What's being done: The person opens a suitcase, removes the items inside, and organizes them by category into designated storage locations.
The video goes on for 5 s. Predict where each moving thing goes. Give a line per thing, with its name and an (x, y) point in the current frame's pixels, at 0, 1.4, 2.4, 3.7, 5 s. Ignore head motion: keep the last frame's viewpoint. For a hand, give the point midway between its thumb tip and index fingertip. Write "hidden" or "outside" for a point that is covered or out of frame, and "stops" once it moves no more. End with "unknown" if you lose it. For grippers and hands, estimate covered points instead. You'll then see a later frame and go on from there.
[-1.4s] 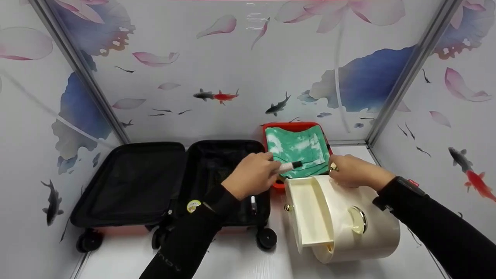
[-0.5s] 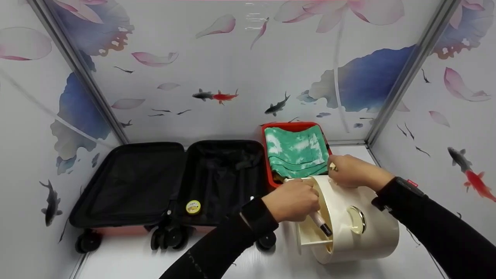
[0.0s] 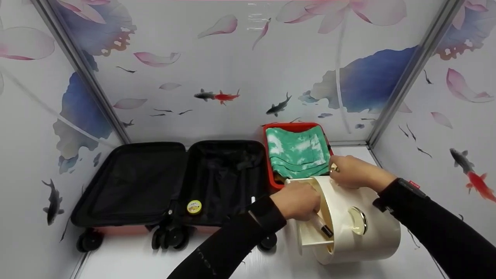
left hand: (309, 212) (297, 211) (314, 214) (290, 224) (260, 201)

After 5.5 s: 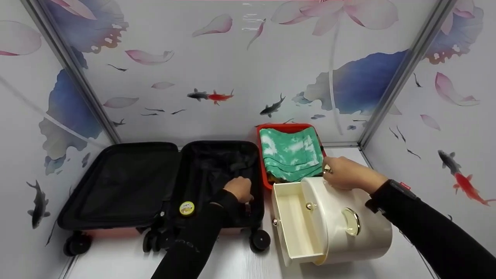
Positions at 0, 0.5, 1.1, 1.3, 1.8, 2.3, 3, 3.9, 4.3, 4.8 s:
nail polish bottle with white cap: hidden (251, 201) (265, 171) (289, 184) (298, 211) (304, 223) (300, 220) (301, 223) (301, 223) hidden
left hand: (255, 198) (251, 204) (271, 176) (291, 187) (297, 216) (300, 225) (299, 210) (281, 222) (293, 221) (309, 219)

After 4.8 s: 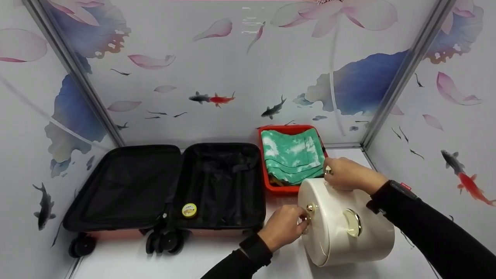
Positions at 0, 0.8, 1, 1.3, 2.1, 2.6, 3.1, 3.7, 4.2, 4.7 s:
left hand: (311, 220) (306, 233) (306, 233) (306, 233) (306, 234) (305, 235) (298, 236) (284, 237) (274, 237) (271, 228)

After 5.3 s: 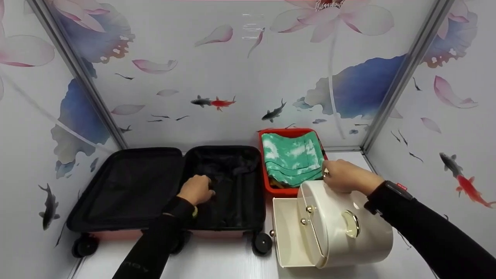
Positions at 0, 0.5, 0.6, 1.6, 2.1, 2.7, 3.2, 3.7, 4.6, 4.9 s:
small round yellow tin: (194, 212) (191, 214) (191, 214) (259, 192) (294, 232) (295, 235) stops
left hand: (217, 191) (203, 212) (201, 213) (265, 193) (292, 234) (293, 242) (280, 231) (275, 237) (284, 238) (291, 238)

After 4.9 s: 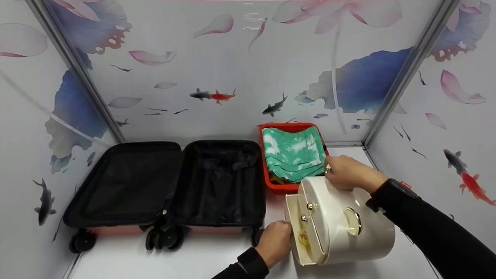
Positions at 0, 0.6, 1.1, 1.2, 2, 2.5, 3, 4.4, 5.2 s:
cream cosmetic organizer with drawers: (346, 220) (346, 220) (346, 220) (346, 220) (347, 220) (347, 220) (347, 220) (369, 221) (376, 210)
left hand: (291, 234) (299, 234) (303, 234) (304, 234) (300, 225) (244, 206) (238, 229) stops
right hand: (330, 174) (329, 174) (330, 174) (330, 174) (330, 173) (329, 173) (331, 173) (361, 176) (368, 170)

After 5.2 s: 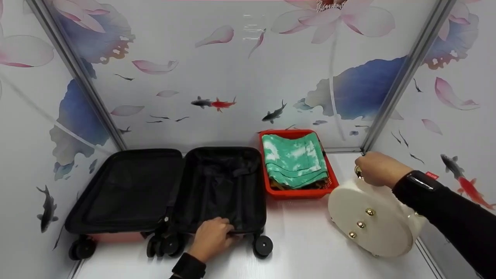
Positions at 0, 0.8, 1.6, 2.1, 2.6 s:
cream cosmetic organizer with drawers: (376, 215) (375, 182) (364, 163) (360, 156) (359, 152)
right hand: (367, 175) (364, 164) (356, 148) (353, 138) (351, 132)

